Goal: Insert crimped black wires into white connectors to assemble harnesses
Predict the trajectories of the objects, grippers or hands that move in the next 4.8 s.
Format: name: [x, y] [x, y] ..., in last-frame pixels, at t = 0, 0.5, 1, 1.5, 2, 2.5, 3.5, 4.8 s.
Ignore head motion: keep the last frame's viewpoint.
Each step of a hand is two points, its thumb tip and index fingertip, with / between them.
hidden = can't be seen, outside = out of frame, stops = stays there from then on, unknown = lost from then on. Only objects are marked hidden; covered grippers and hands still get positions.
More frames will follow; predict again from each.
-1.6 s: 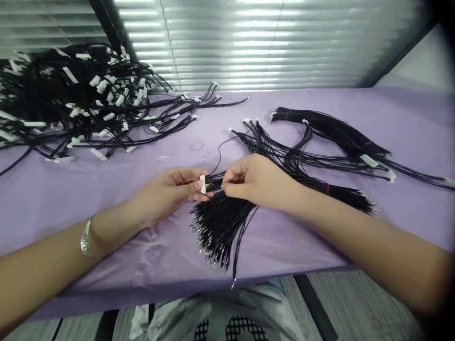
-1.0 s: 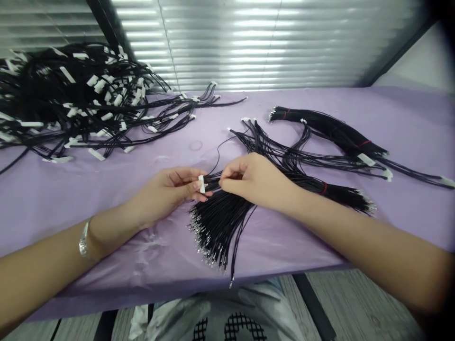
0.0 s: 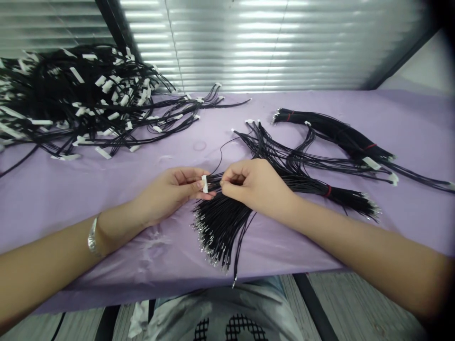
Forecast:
white connector with black wire harness: [205, 184] [205, 184] [204, 183] [206, 184] [205, 185] [206, 183] [200, 173] [201, 180]
left hand: [212, 183]/[215, 179] [211, 184]/[214, 179] [211, 183]/[214, 179] [211, 184]/[214, 179] [211, 185]/[214, 180] [212, 186]/[217, 179] [205, 173]/[209, 170] [204, 179]/[208, 175]

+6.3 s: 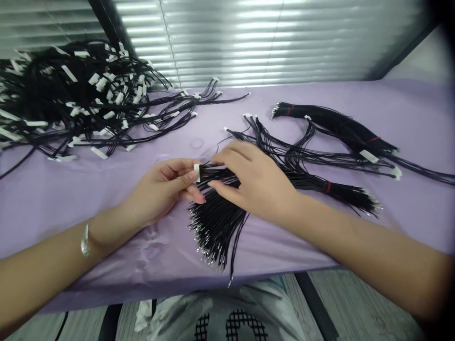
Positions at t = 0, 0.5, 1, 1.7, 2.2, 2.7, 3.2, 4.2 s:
white connector with black wire harness: [198, 172] [202, 171] [197, 164] [198, 166] [196, 171] [197, 167] [196, 167] [204, 180]
crimped black wire: hidden hidden hidden hidden hidden [216, 199] [213, 188] [224, 178]
left hand: [202, 176]/[207, 170] [202, 165]/[204, 162] [201, 166]/[204, 152] [201, 169]/[202, 155] [204, 175]/[206, 163] [203, 173]/[204, 160] [202, 169]/[204, 162] [210, 182]/[216, 177]
right hand: [217, 179]/[212, 167] [225, 169]/[217, 168] [207, 204]/[199, 198] [226, 190]/[226, 192] [220, 200]/[218, 200] [218, 200]/[220, 201] [218, 187]/[217, 193] [229, 181]/[237, 190]

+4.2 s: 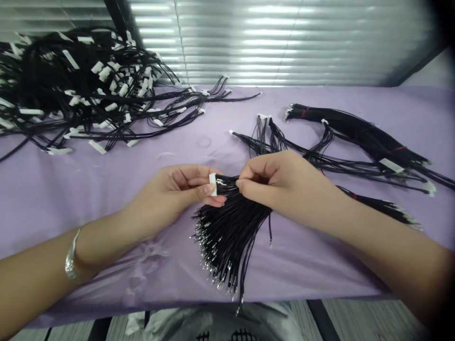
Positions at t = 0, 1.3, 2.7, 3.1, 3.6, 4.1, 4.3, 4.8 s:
white connector with black wire harness: [214, 185] [216, 187] [220, 192] [219, 194] [206, 168] [207, 171] [206, 172] [208, 168]
crimped black wire: [237, 184] [237, 186] [231, 186] [228, 188] hidden hidden hidden hidden
crimped black wire: hidden hidden hidden hidden hidden hidden [218, 202] [223, 190]
left hand: [221, 188]/[227, 182] [223, 192]/[230, 184] [223, 191]/[229, 185] [224, 191]/[229, 189] [208, 162]/[212, 165] [214, 173]/[218, 166] [214, 173]/[221, 166] [211, 174]/[220, 162]
right hand: [244, 188]/[253, 199] [243, 191]/[254, 201] [234, 187]/[238, 194] [231, 188]/[234, 196] [229, 200]/[225, 200] [227, 200]/[220, 202] [227, 204]/[221, 207] [229, 193]/[227, 199]

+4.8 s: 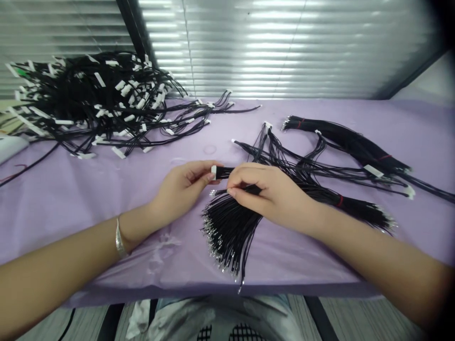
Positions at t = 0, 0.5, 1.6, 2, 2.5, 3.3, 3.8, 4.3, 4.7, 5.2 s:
white connector with black wire harness: [215, 172] [227, 183] [229, 181] [230, 184] [234, 186] [219, 175] [224, 177] [221, 179] [248, 159] [220, 157]
crimped black wire: [227, 190] [237, 183] [237, 187] [235, 188] [233, 192] hidden hidden hidden hidden hidden
left hand: [218, 177]/[225, 168] [224, 184]/[232, 178] [226, 188]/[233, 180] [226, 191]/[233, 181] [225, 196]/[232, 183] [220, 178]/[225, 171] [222, 182]/[228, 175] [222, 183]/[228, 176] [223, 177]/[229, 168] [228, 185]/[231, 158]
right hand: [232, 193]/[231, 198] [243, 188]/[244, 195] [241, 192]/[246, 202] [242, 192]/[243, 200] [238, 193]/[241, 202] [237, 182]/[228, 184] [238, 185]/[236, 187] [236, 186]/[234, 188] [245, 171]/[239, 165] [259, 158]/[252, 157]

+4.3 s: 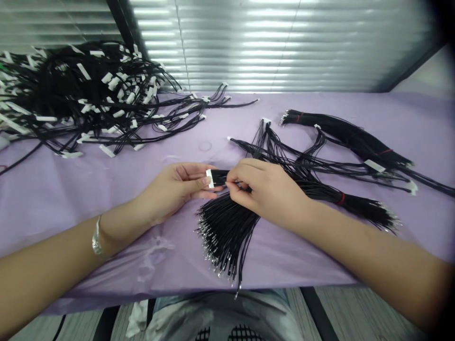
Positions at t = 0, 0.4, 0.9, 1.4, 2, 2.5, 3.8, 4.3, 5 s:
white connector with black wire harness: [210, 178] [215, 170] [215, 161] [244, 104] [291, 136] [260, 142] [282, 138] stops
white connector with black wire harness: hidden hidden hidden hidden hidden hidden [188, 114] [175, 133] [184, 148]
left hand: [218, 181]/[224, 174] [218, 174]/[225, 165] [223, 183]/[227, 154] [236, 223]/[240, 190] [234, 225]/[243, 199] [236, 228]/[246, 201] [230, 233]/[245, 217] [231, 226]/[242, 214] [191, 150]/[199, 149]
right hand: [232, 183]/[231, 186] [242, 168]/[235, 161] [257, 154]/[250, 153] [318, 40]/[297, 60] [306, 135]/[311, 133] [246, 133]/[238, 120] [186, 115]/[189, 112] [199, 86]/[197, 88] [274, 96]/[258, 107]

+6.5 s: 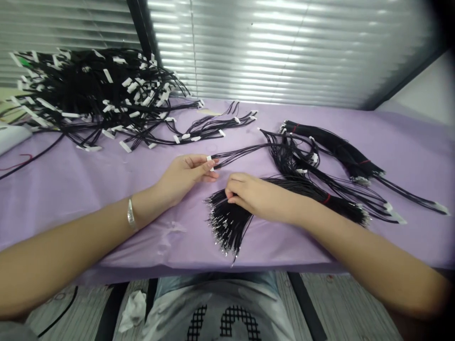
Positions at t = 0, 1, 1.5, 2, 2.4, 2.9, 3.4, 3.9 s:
white connector with black wire harness: [212, 163] [219, 173] stops
crimped black wire: [227, 196] [233, 174] [238, 173] [237, 172] [237, 172] [238, 172] [233, 176] [229, 172]
left hand: [219, 163]/[219, 165] [227, 174]/[229, 180] [226, 177]/[231, 181] [227, 177]/[231, 182] [225, 175]/[231, 181] [225, 175]/[231, 180] [227, 180]/[231, 186] [228, 175]/[230, 180]
right hand: [230, 198]/[230, 201] [236, 178]/[235, 182] [242, 176]/[242, 182] [241, 175]/[241, 182] [241, 174]/[241, 181] [242, 176]/[240, 181] [238, 179]/[234, 183] [233, 173]/[230, 175]

